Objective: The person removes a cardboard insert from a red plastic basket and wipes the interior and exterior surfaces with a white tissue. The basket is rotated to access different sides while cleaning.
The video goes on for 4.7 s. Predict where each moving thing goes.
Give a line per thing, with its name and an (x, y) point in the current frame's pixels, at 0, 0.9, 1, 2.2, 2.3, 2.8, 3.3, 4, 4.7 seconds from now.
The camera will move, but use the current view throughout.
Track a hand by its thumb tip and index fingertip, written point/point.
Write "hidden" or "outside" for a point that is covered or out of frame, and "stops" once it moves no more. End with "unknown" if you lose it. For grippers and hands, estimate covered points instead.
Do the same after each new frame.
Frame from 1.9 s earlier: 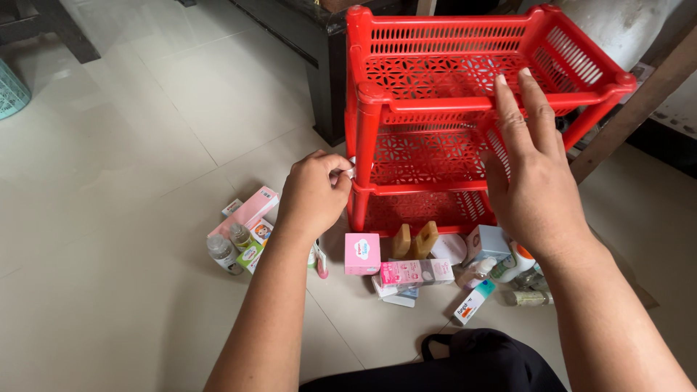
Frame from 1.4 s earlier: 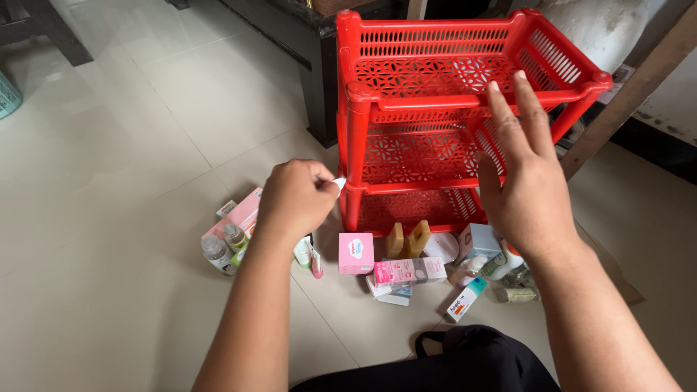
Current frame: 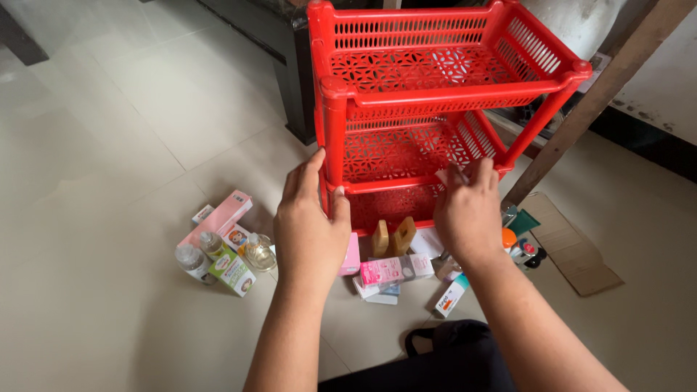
red plastic three-tier basket rack: (423, 114) (421, 111) (414, 108) (403, 100) stops
white tissue: (449, 175) (470, 169) (463, 168) (422, 165) (401, 173) (465, 163) (467, 150) (422, 167) (413, 155)
left hand: (336, 188)/(320, 149) (350, 188)/(349, 146) (351, 192)/(342, 138) (344, 194)/(320, 143) (343, 193)/(318, 143) (342, 185)/(319, 144) (340, 183)/(318, 143) (344, 183)/(320, 143) (352, 178)/(311, 126)
right hand: (452, 190)/(450, 162) (473, 179)/(474, 159) (468, 177)/(469, 156) (421, 192)/(412, 167) (408, 197)/(395, 172) (447, 176)/(443, 162) (461, 163)/(463, 155) (418, 182)/(414, 171) (425, 170)/(414, 168)

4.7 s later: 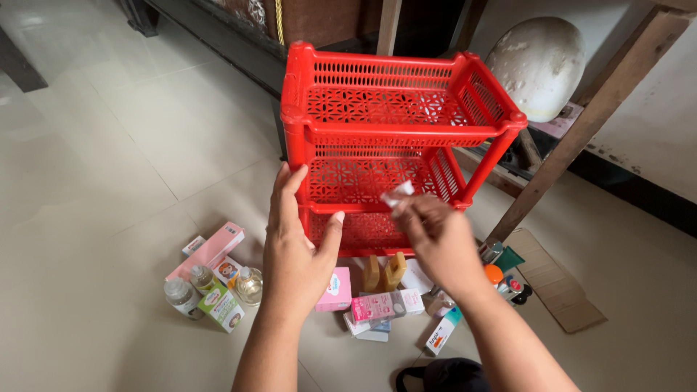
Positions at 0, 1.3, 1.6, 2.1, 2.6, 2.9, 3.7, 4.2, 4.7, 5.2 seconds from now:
white tissue: (397, 194) (461, 137) (432, 168) (443, 201) (433, 191) (426, 196) (433, 193) (385, 201) (413, 196) (429, 181)
right hand: (409, 209)/(399, 206) (449, 183)/(461, 123) (432, 201)/(429, 162) (438, 214)/(435, 204) (435, 208)/(429, 190) (433, 231)/(431, 203) (425, 242)/(439, 201) (385, 252)/(387, 204) (404, 245)/(416, 201) (416, 230)/(428, 189)

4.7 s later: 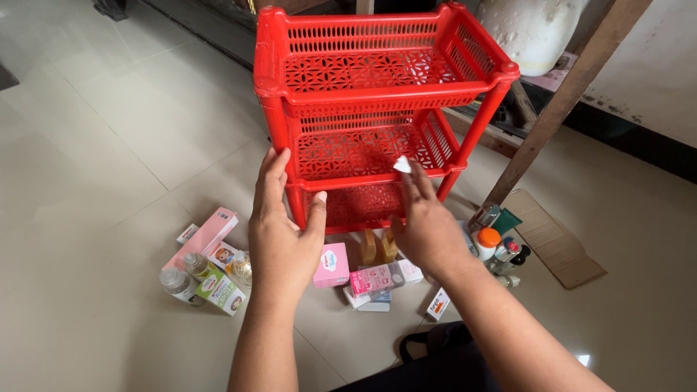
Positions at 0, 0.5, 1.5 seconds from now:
white tissue: (402, 166) (417, 148) (423, 159)
left hand: (319, 195)/(283, 148) (310, 191)/(279, 154) (220, 197)/(245, 179)
right hand: (396, 217)/(406, 171) (407, 200)/(417, 156) (414, 215)/(425, 167)

